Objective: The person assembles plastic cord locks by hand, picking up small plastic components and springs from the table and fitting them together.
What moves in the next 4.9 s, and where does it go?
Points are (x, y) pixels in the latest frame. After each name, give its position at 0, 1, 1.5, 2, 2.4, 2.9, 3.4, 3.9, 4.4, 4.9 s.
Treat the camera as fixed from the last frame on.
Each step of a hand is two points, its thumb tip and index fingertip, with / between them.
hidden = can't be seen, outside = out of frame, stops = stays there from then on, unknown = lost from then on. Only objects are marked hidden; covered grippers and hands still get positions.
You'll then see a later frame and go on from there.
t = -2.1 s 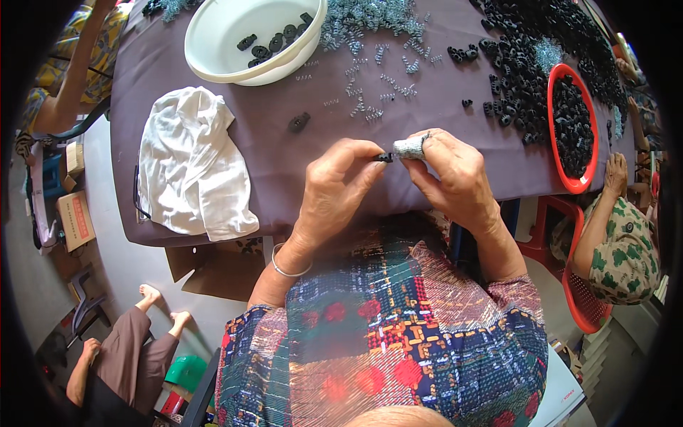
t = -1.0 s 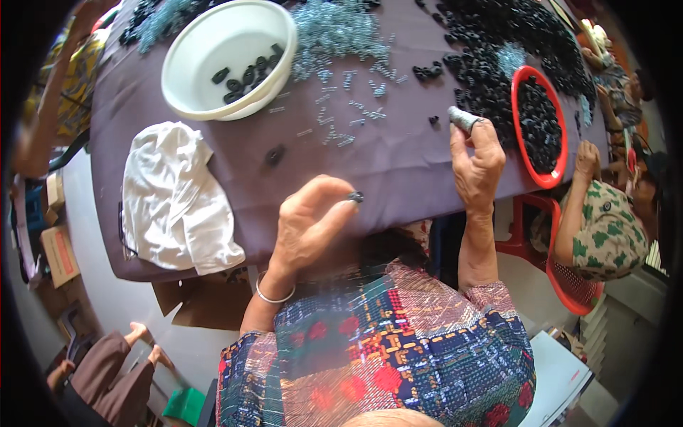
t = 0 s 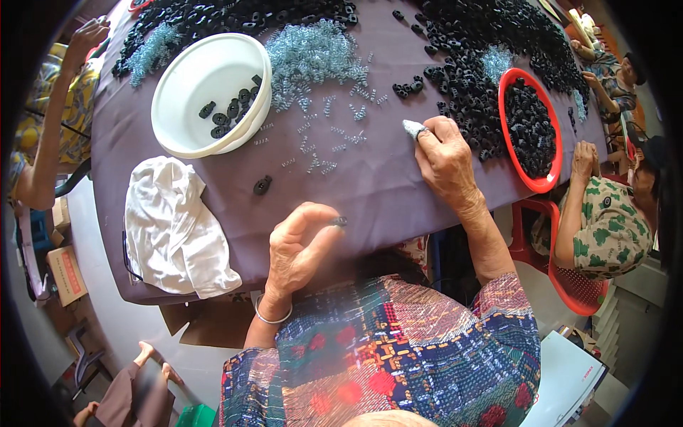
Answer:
black cord lock body: (338, 221) (340, 207) (341, 210) (337, 207) (338, 206) (336, 207) (332, 206) (331, 198) (336, 198) (337, 200)
small black cord lock plunger: (405, 157) (374, 205) (350, 210) (344, 206) (343, 204) (342, 204) (338, 204) (337, 191) hidden hidden
left hand: (335, 232)/(334, 221) (334, 215)/(334, 205) (338, 219)/(336, 207) (339, 216)/(334, 207) (340, 214)/(335, 203) (339, 215)/(334, 203) (337, 212)/(331, 201) (329, 204)/(330, 196) (327, 202)/(333, 197) (332, 203)/(337, 202)
right hand: (418, 142)/(414, 133) (381, 203)/(371, 184) (362, 208)/(353, 190) (356, 208)/(352, 192) (356, 204)/(353, 191) (358, 207)/(360, 194) (358, 202)/(361, 191) (347, 210)/(341, 173) (340, 211)/(344, 187) (339, 211)/(345, 195)

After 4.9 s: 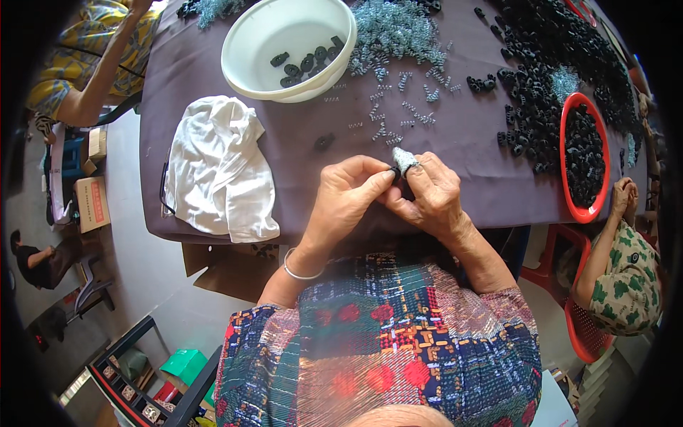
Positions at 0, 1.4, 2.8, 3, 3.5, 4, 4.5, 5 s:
black cord lock body: (394, 172) (335, 138) hidden hidden hidden hidden hidden hidden
black cord lock body: hidden hidden hidden hidden hidden (460, 145) (459, 144) (444, 155)
left hand: (389, 174)/(393, 174) (334, 147)/(326, 136) (272, 82)/(263, 68) (275, 77)/(256, 52) (393, 171)/(395, 164) (408, 191)/(411, 184) (406, 189)/(409, 181) (405, 181)/(404, 172)
right hand: (393, 184)/(403, 168) (416, 166)/(416, 155) (414, 165)/(415, 157) (412, 165)/(412, 156) (459, 111)/(471, 84) (474, 160)/(476, 139) (473, 146)/(476, 132) (450, 161)/(457, 147)

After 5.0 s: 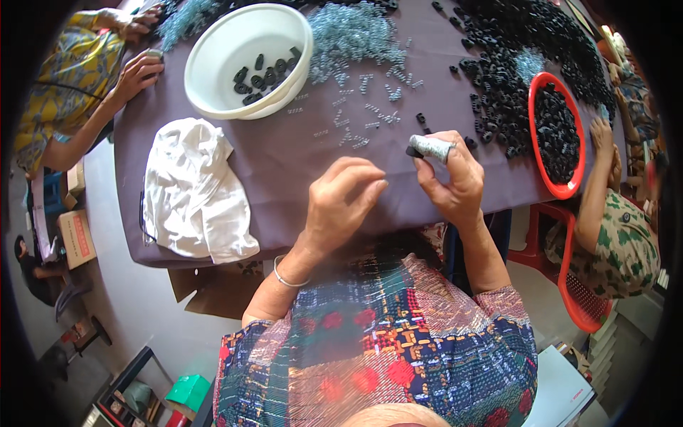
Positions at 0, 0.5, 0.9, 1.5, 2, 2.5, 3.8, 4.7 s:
black cord lock body: (413, 153) (381, 184) (356, 175) (362, 176) (369, 178) (367, 178) (356, 176) (352, 178)
small metal spring: hidden hidden hidden (403, 133) (377, 176) hidden hidden hidden
left hand: (378, 183)/(376, 175) (374, 186)/(375, 180) (352, 180)/(356, 174) (360, 181)/(360, 174) (364, 187)/(363, 175) (364, 186)/(363, 173) (353, 183)/(354, 169) (350, 184)/(350, 170)
right hand: (420, 157)/(425, 143) (386, 191)/(385, 177) (414, 144)/(417, 135) (414, 140)/(413, 130) (394, 179)/(392, 171) (388, 180)/(385, 173) (425, 144)/(439, 132) (430, 142)/(443, 124)

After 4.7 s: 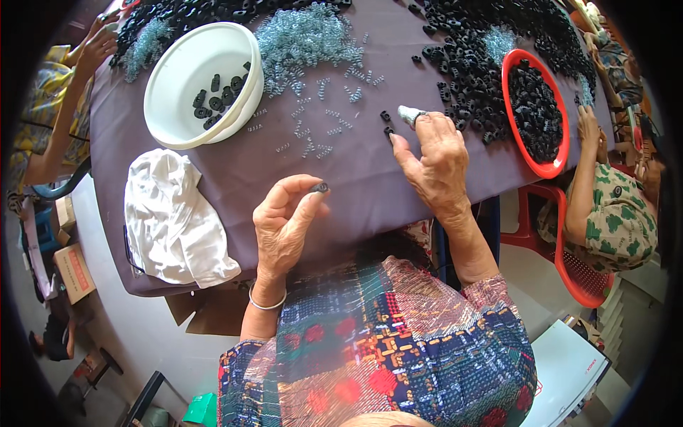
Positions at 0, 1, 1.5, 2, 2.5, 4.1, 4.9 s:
black cord lock body: (320, 188) (328, 184) (328, 187) (331, 187) (329, 188) (323, 186) (312, 172)
small black cord lock plunger: (387, 130) (340, 175) (337, 185) (333, 185) (332, 185) (326, 185) (312, 167)
left hand: (318, 195)/(317, 181) (324, 192)/(325, 181) (325, 193)/(327, 181) (327, 194)/(327, 181) (329, 194)/(327, 182) (323, 192)/(322, 179) (301, 180)/(310, 168)
right hand: (398, 139)/(409, 118) (346, 171)/(338, 151) (346, 183)/(337, 166) (342, 185)/(335, 169) (345, 186)/(343, 172) (338, 184)/(341, 171) (323, 190)/(324, 164)

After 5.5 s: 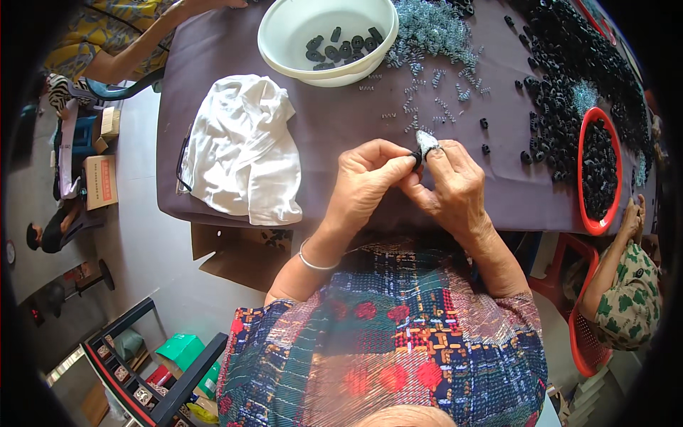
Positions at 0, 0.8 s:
right hand: (412, 171)/(425, 152) (426, 177)/(445, 148)

